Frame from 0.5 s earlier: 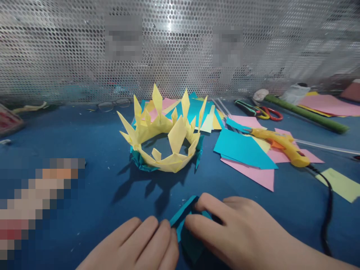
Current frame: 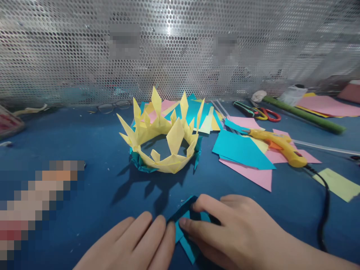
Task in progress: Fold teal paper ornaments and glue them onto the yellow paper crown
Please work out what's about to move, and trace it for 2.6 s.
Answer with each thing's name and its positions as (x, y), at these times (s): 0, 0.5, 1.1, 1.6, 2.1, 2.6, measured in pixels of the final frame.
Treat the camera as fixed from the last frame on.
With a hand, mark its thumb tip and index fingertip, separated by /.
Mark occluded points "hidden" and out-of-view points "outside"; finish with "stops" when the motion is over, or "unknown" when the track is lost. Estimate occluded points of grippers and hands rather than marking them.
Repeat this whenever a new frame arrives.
folded teal paper: (190, 227) (189, 229) (190, 241) (185, 240) (181, 235) (179, 228)
right hand: (193, 224)/(187, 227) (190, 235)/(197, 228) (187, 218)/(186, 212) (189, 221)/(186, 224) (188, 215)/(223, 232) (187, 213)/(203, 223)

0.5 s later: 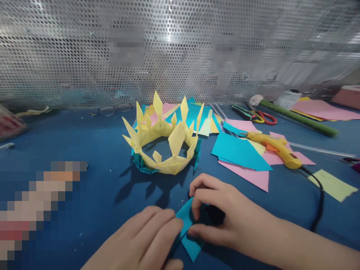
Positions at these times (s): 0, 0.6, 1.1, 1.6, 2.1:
folded teal paper: (189, 228) (190, 238) (186, 237) (181, 233) (180, 226)
right hand: (190, 233)/(197, 226) (188, 217)/(186, 210) (190, 219)/(187, 223) (188, 213)/(222, 230) (187, 212)/(202, 222)

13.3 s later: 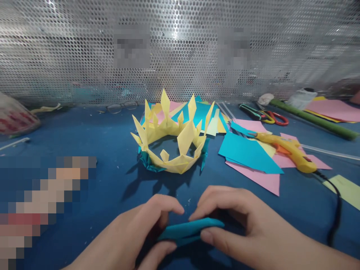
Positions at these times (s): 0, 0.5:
folded teal paper: (190, 231) (191, 240)
left hand: (165, 234)/(184, 213) (181, 235)/(173, 252)
right hand: (200, 234)/(189, 227) (196, 226)/(188, 237)

